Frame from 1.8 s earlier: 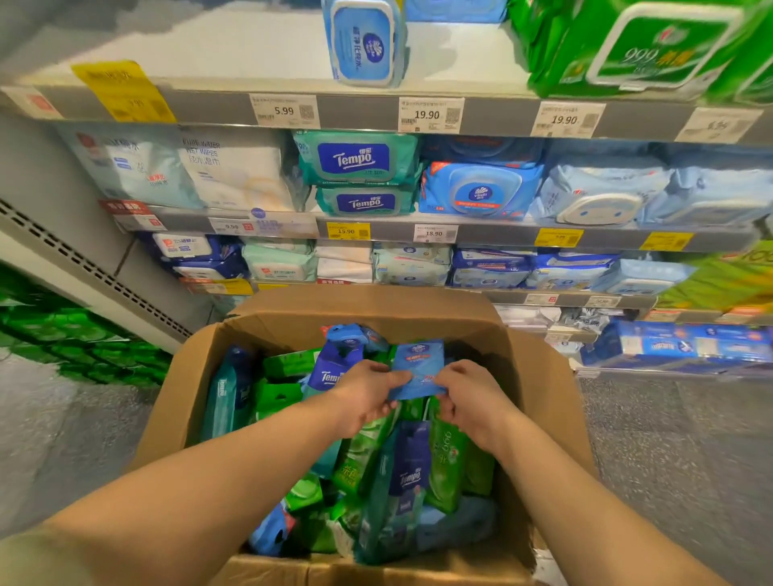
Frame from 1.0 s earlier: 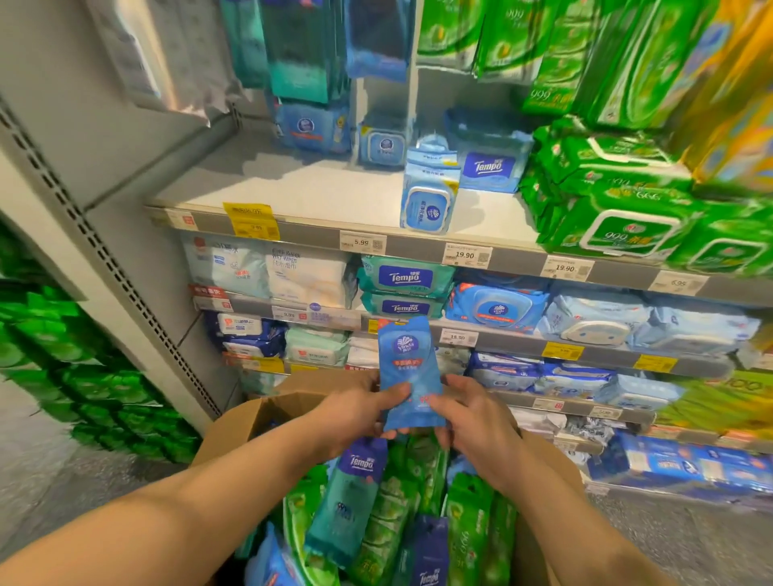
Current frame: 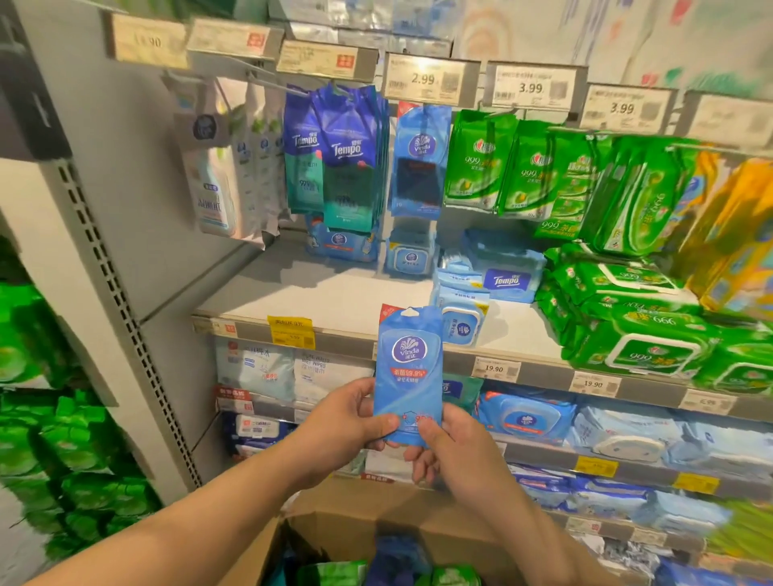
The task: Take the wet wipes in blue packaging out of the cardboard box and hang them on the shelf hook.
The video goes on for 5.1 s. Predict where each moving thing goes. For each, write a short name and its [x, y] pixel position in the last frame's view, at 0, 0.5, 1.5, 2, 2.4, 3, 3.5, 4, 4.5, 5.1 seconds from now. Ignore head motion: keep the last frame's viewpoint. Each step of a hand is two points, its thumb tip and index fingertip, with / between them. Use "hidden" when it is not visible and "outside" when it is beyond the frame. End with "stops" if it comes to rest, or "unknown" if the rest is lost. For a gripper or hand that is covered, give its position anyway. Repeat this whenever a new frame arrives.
blue Vinda wet wipes pack: [408, 372] [411, 272] [419, 173] [424, 168] [420, 177] [419, 160] [418, 173] stops
left hand: [402, 416]/[400, 395] [395, 313]/[401, 297] [396, 209]/[409, 194] [401, 190]/[413, 194] [399, 201]/[411, 209] [406, 184]/[407, 197] [403, 240]/[401, 256] [375, 305]/[369, 307] [377, 413]/[368, 385] [417, 578]/[383, 516]
right hand: [420, 417]/[409, 421] [419, 315]/[406, 318] [426, 212]/[410, 211] [432, 196]/[413, 200] [429, 206]/[411, 212] [426, 185]/[414, 200] [423, 229]/[412, 245] [413, 318]/[415, 342] [425, 429]/[436, 404] [483, 574]/[489, 522]

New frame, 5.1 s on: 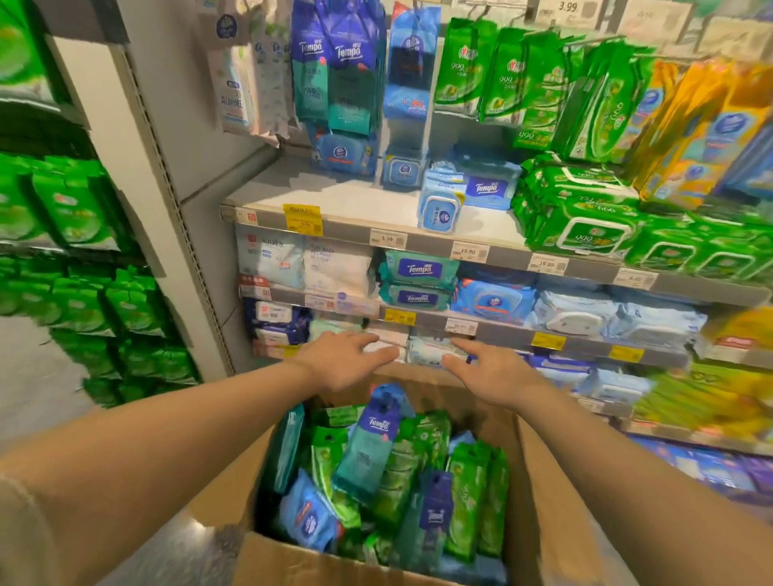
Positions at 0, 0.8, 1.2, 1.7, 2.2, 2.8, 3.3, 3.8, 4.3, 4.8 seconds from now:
blue Vinda wet wipes pack: [391, 398] [391, 398] [391, 398] [391, 398] [391, 398] [383, 401] [386, 393] [405, 359] [422, 339] [428, 294]
left hand: [398, 346]/[377, 337] [371, 417]/[355, 412] [348, 388]/[340, 394] [348, 387]/[337, 390] [350, 377]/[343, 383] [344, 391]/[340, 397] [352, 400]/[354, 396] [397, 369]/[390, 343] [413, 352]/[410, 346] [417, 308]/[418, 301]
right hand: [443, 355]/[452, 338] [437, 422]/[447, 412] [411, 413]/[423, 408] [405, 398]/[411, 391] [400, 401]/[401, 388] [391, 397]/[391, 389] [400, 383]/[398, 385] [423, 328]/[422, 325] [445, 287]/[442, 296] [428, 302]/[428, 297]

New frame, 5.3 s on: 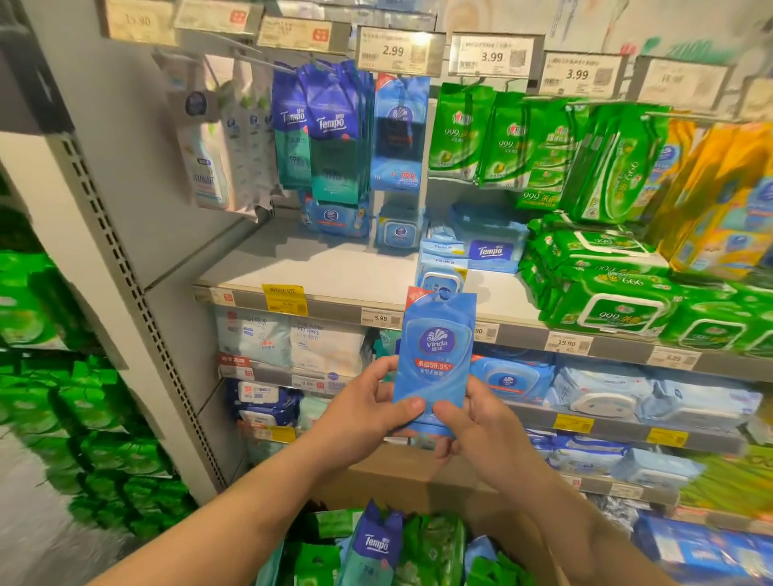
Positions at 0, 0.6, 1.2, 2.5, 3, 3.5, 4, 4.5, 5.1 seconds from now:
blue Vinda wet wipes pack: [434, 361] [413, 292] [395, 177] [389, 148] [389, 141] [390, 138] [391, 129] stops
left hand: [422, 402]/[419, 368] [398, 325]/[400, 308] [382, 210]/[391, 200] [379, 174]/[385, 169] [376, 174]/[380, 157] [379, 159]/[386, 155] [383, 151]/[388, 171] [373, 190]/[375, 211] [377, 299]/[364, 298]
right hand: [437, 401]/[433, 389] [425, 328]/[416, 321] [414, 213]/[401, 216] [414, 176]/[394, 185] [412, 175]/[393, 163] [414, 163]/[392, 173] [413, 151]/[407, 169] [417, 204]/[411, 214] [410, 314]/[407, 309]

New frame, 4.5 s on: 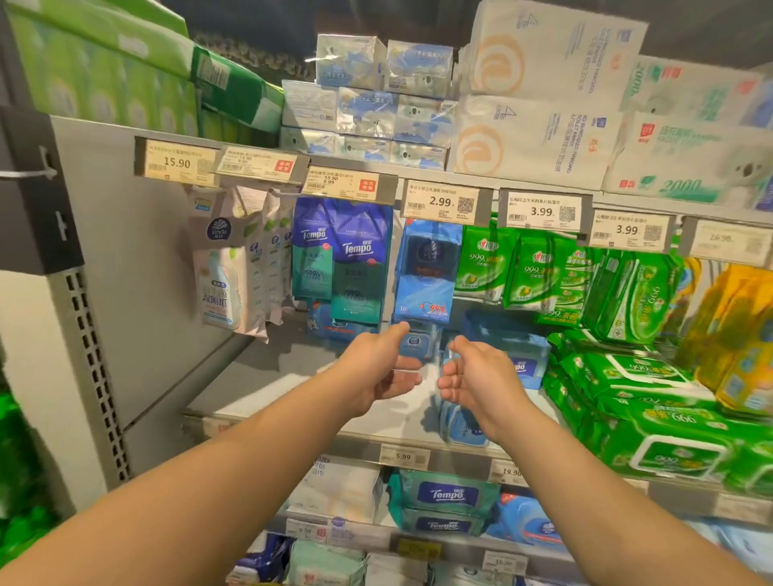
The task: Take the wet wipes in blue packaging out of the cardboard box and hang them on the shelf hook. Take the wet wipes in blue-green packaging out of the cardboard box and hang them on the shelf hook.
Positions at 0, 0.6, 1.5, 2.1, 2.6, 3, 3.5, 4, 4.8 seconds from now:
left hand: [406, 324]/[406, 345] [421, 470]/[393, 448] outside outside outside outside outside outside outside
right hand: [454, 340]/[445, 348] [457, 482]/[448, 468] outside outside outside outside outside outside outside

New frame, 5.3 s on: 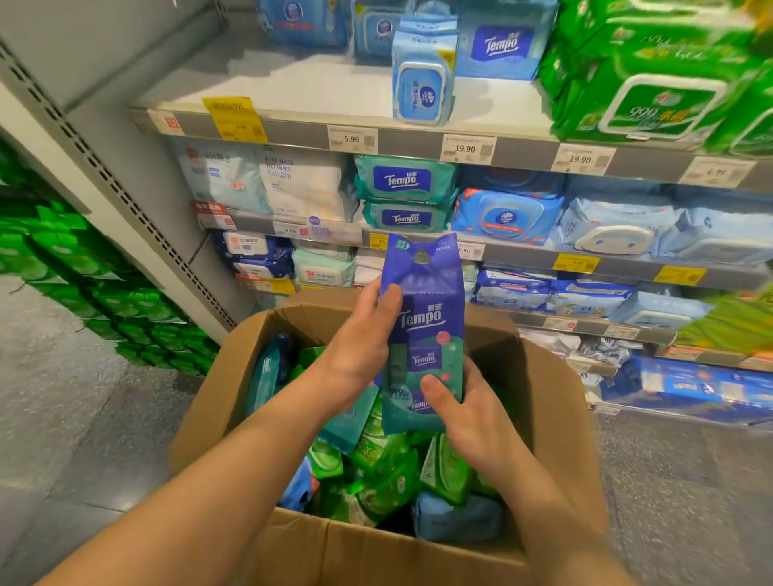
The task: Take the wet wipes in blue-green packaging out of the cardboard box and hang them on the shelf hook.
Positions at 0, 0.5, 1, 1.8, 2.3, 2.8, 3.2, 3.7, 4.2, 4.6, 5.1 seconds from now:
blue-green Tempo wipes multipack: [422, 335] [398, 258] [163, 169] [21, 1] outside outside outside outside outside outside outside
left hand: [395, 286]/[410, 286] [383, 281]/[392, 279] [149, 193]/[182, 206] outside/[43, 79] outside/[61, 1] outside outside outside outside outside outside
right hand: [419, 379]/[427, 357] [405, 306]/[399, 295] [187, 215]/[195, 218] [68, 92]/[96, 109] outside/[56, 3] outside outside outside outside outside outside

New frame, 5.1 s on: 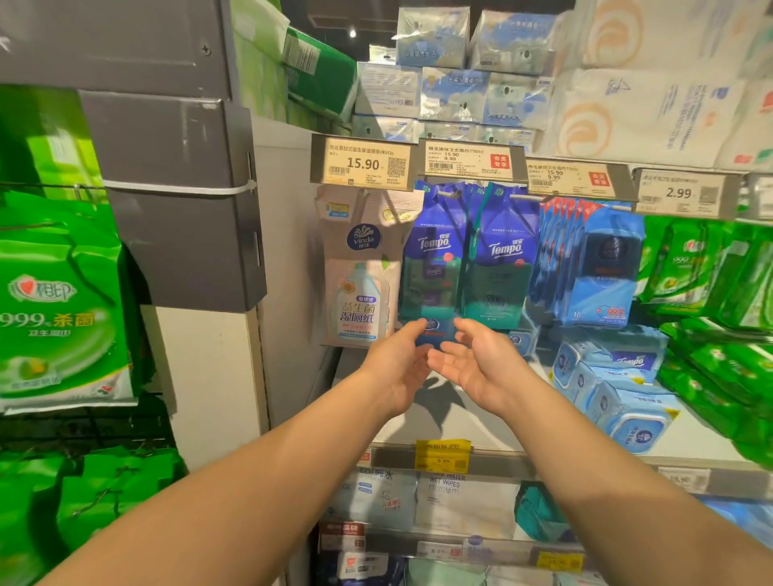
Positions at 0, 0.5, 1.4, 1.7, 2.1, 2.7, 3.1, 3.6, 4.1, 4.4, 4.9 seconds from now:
left hand: [426, 325]/[436, 328] [451, 347]/[442, 367] [633, 580]/[549, 508] outside outside outside outside outside outside outside outside
right hand: [449, 323]/[444, 333] [466, 368]/[457, 354] [624, 554]/[601, 499] outside/[655, 558] outside outside outside outside outside outside outside

